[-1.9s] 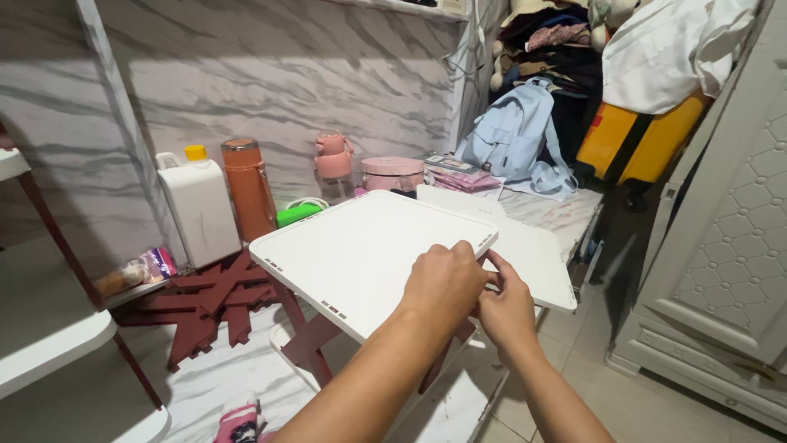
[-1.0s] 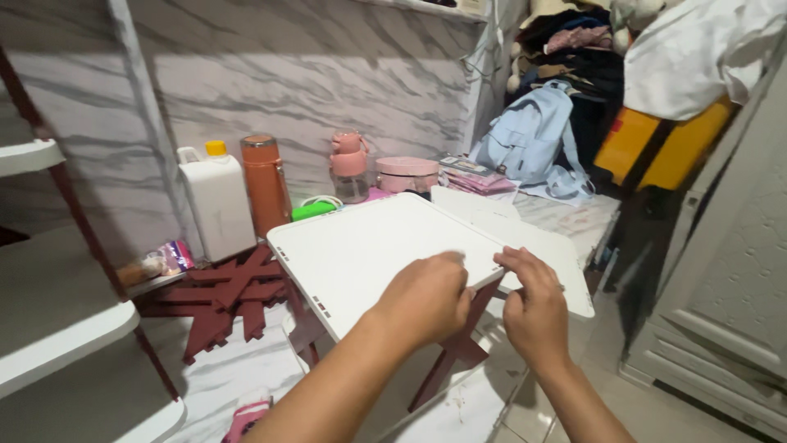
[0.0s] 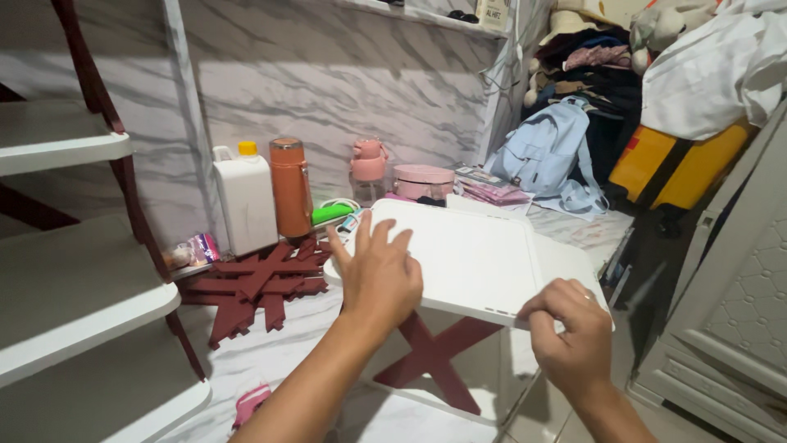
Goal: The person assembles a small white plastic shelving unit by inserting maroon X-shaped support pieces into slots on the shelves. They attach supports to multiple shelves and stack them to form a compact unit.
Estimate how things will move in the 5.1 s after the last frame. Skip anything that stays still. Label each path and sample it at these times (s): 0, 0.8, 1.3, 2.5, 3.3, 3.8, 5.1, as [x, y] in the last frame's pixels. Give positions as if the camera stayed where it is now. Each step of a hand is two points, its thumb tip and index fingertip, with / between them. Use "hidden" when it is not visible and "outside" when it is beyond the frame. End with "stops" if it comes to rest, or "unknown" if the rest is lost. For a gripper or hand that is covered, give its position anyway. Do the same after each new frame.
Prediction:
white shelf unit with maroon supports: [445, 258] [437, 251] [436, 258] [432, 265] [435, 272] stops
maroon X-shaped support: [252, 283] [252, 283] [252, 283] [252, 283] [257, 276] [280, 210] [458, 182]
left hand: [410, 260]/[407, 234] [341, 242]/[327, 214] [338, 242]/[328, 213] [329, 241]/[332, 221] [255, 295]/[243, 279] [237, 223]/[241, 212] [402, 202]/[401, 177]
right hand: [545, 312]/[530, 317] [373, 239]/[361, 199] [357, 234]/[366, 207] [456, 238]/[476, 220] [458, 236]/[473, 221] [458, 240]/[474, 230] [433, 243]/[447, 188]

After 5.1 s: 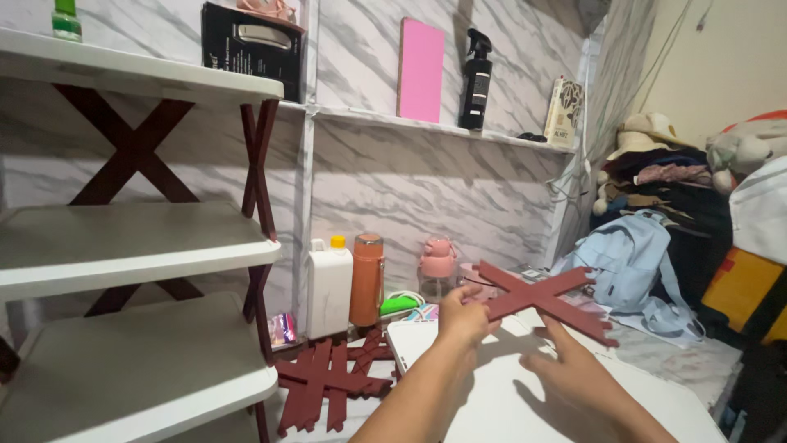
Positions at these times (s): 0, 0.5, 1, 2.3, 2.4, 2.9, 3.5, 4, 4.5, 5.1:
maroon X-shaped support: [536, 295] [537, 285] [558, 282] [530, 270] [516, 265] [531, 260] [529, 281] [530, 270] [541, 266] [652, 268]
left hand: [486, 312]/[484, 288] [519, 333]/[521, 312] [488, 329]/[488, 327] [498, 308]/[497, 298] [495, 308]/[492, 298] [482, 287]/[489, 269] [485, 289]/[494, 269] [493, 278]/[489, 276] [498, 279]/[478, 247] [540, 359]/[509, 329]
right hand: [521, 356]/[531, 302] [533, 318]/[531, 301] [564, 315]/[563, 297] [577, 315]/[577, 290] [584, 316]/[590, 289] [640, 311]/[672, 275] [570, 309]/[578, 286] [561, 314]/[559, 293] [590, 309]/[588, 300] [610, 312]/[610, 313]

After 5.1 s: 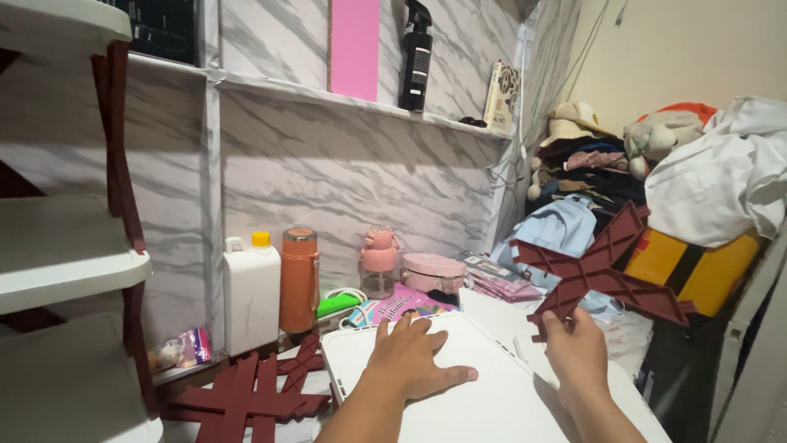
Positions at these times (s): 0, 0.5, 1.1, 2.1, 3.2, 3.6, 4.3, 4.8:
maroon X-shaped support: [590, 271] [547, 282] [566, 310] [565, 311] [581, 312] [569, 315] [563, 315] [559, 317]
right hand: [547, 316]/[546, 316] [534, 336]/[530, 337] [576, 374]/[574, 377] [578, 374]/[582, 378] [586, 383]/[592, 382] [583, 385]/[594, 376] [587, 382]/[596, 375] [583, 382]/[588, 373]

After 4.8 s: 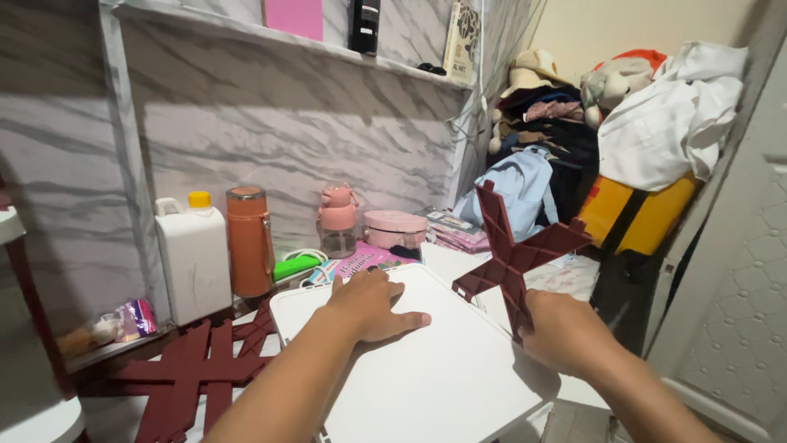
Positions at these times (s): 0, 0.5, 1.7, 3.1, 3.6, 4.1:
maroon X-shaped support: [508, 266] [506, 267] [501, 260] [498, 267] [505, 266] [496, 285]
left hand: [422, 324]/[395, 300] [459, 283]/[463, 281] [452, 282]/[455, 282] [449, 283]/[453, 288] [400, 316]/[400, 305] [215, 347]/[237, 305]
right hand: [528, 327]/[533, 319] [528, 328]/[535, 319] [521, 322]/[529, 314] [521, 338]/[526, 334] [533, 342]/[540, 342] [412, 358]/[429, 344]

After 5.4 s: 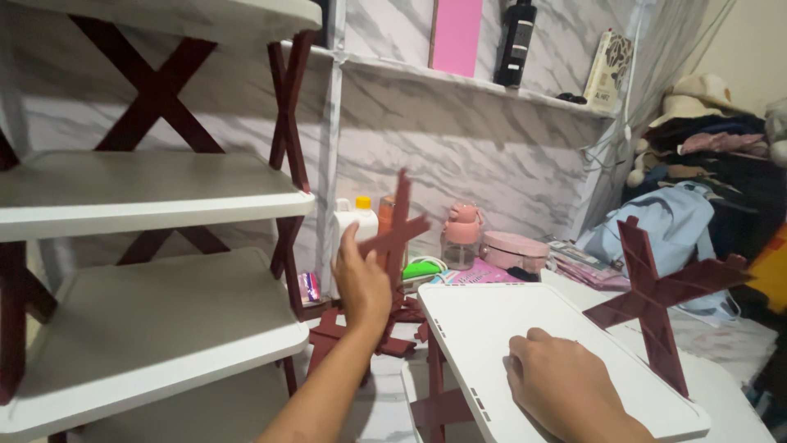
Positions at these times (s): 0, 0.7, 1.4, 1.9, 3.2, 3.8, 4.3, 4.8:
maroon X-shaped support: [396, 240] [506, 215] [545, 224] [518, 225] stops
left hand: [372, 255]/[353, 225] [449, 181]/[439, 154] [442, 190]/[454, 182] [462, 275]/[467, 262] [461, 268]/[460, 261] [462, 272]/[461, 267] [461, 275]/[460, 270] [460, 277]/[457, 273]
right hand: [513, 363]/[525, 365] [549, 325]/[597, 262] [553, 285]/[544, 279] [534, 282]/[531, 291] [531, 272]/[524, 263] [532, 275]/[527, 261] [530, 278]/[526, 270] [523, 274]/[523, 267]

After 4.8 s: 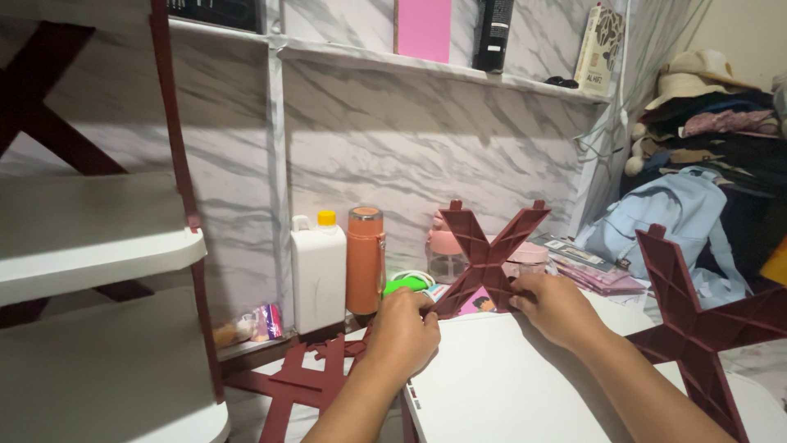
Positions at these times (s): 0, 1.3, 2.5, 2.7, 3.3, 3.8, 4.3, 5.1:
maroon X-shaped support: [486, 262] [457, 271] [462, 317] stops
maroon X-shaped support: [325, 384] [325, 384] [309, 286] [309, 244] [466, 285] [503, 310] [481, 308] [539, 330]
left hand: [433, 315]/[430, 310] [423, 318]/[423, 314] [302, 324]/[292, 296] [299, 291]/[281, 256] [452, 363]/[420, 291] [390, 353]/[410, 330] [373, 329]/[358, 245] [461, 370]/[486, 308]
right hand: [513, 300]/[514, 291] [507, 302]/[504, 289] [520, 332]/[520, 286] [516, 339]/[509, 291] [502, 385]/[493, 368] [530, 428]/[524, 424] [546, 395]/[546, 392] [713, 261]/[676, 219]

